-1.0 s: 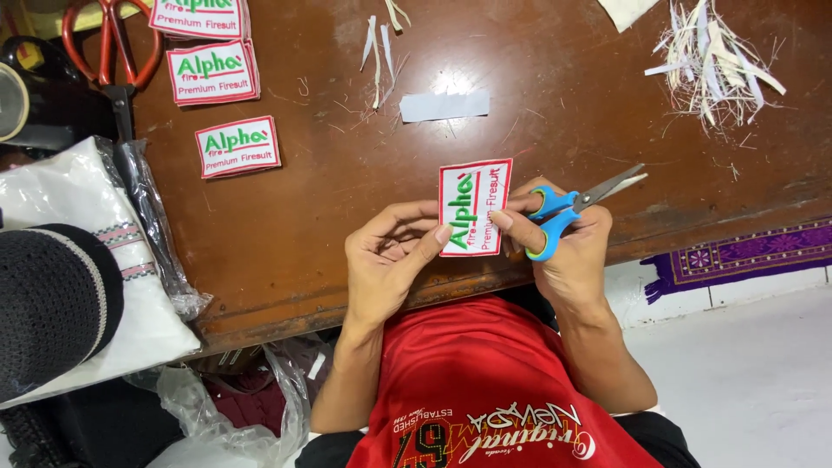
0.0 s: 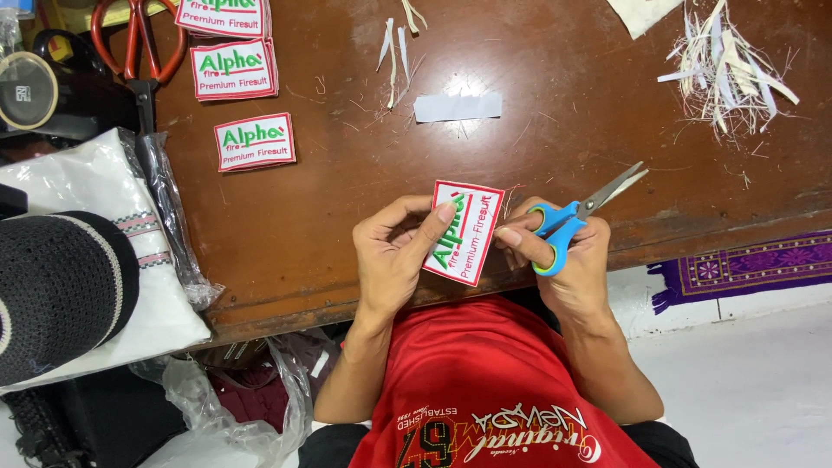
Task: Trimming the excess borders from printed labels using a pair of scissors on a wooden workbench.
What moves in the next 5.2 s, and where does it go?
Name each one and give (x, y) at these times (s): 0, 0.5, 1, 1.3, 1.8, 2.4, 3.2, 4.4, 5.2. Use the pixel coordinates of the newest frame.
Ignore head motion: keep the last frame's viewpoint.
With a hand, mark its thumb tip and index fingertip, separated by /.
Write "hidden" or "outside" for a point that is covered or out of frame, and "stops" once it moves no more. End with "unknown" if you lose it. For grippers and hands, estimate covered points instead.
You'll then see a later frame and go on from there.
red-bordered Alpha label: (463, 233) (464, 232) (471, 235) (476, 227) (516, 200) (528, 186) (543, 176) (538, 188) (560, 179)
blue-handled scissors: (578, 213) (595, 209) (599, 210) (584, 202) (631, 202) (646, 209) (663, 205) (662, 211) (685, 201)
left hand: (454, 211)/(454, 203) (455, 211)/(456, 203) (462, 213)/(462, 205) (434, 191)/(457, 191) (417, 198)/(433, 190) (465, 219)/(473, 216) (506, 257)/(510, 250) (495, 236)/(496, 231) (457, 210)/(461, 210)
right hand: (497, 230)/(503, 232) (516, 223)/(517, 231) (517, 212)/(516, 219) (504, 211)/(513, 221) (547, 189)/(553, 204) (564, 188)/(565, 200) (581, 181)/(578, 194) (574, 185)/(575, 197) (601, 176)/(602, 192)

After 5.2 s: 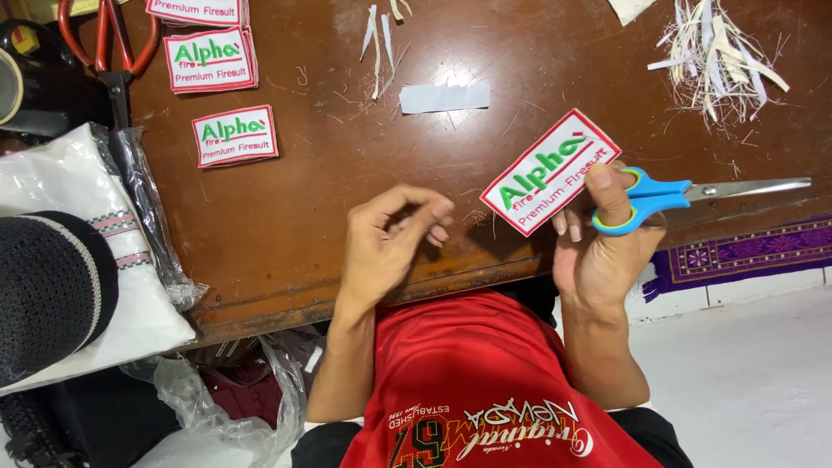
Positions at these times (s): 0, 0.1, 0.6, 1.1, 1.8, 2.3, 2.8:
red-bordered Alpha label: (550, 172) (551, 172) (500, 206) (449, 189) (506, 169) (474, 198) (457, 157)
blue-handled scissors: (676, 194) (677, 193) (576, 263) (549, 233) (617, 185) (579, 200) (485, 247)
left hand: (445, 205)/(450, 204) (422, 187)/(440, 209) (409, 193)/(467, 201) (430, 184)/(442, 165) (443, 224)/(441, 200) (470, 235)/(461, 194) (438, 191)/(449, 174)
right hand: (592, 168)/(592, 185) (595, 168)/(595, 188) (522, 226)/(540, 226) (488, 231)/(508, 228) (539, 166)/(560, 179) (507, 195)/(530, 214) (466, 278)/(499, 267)

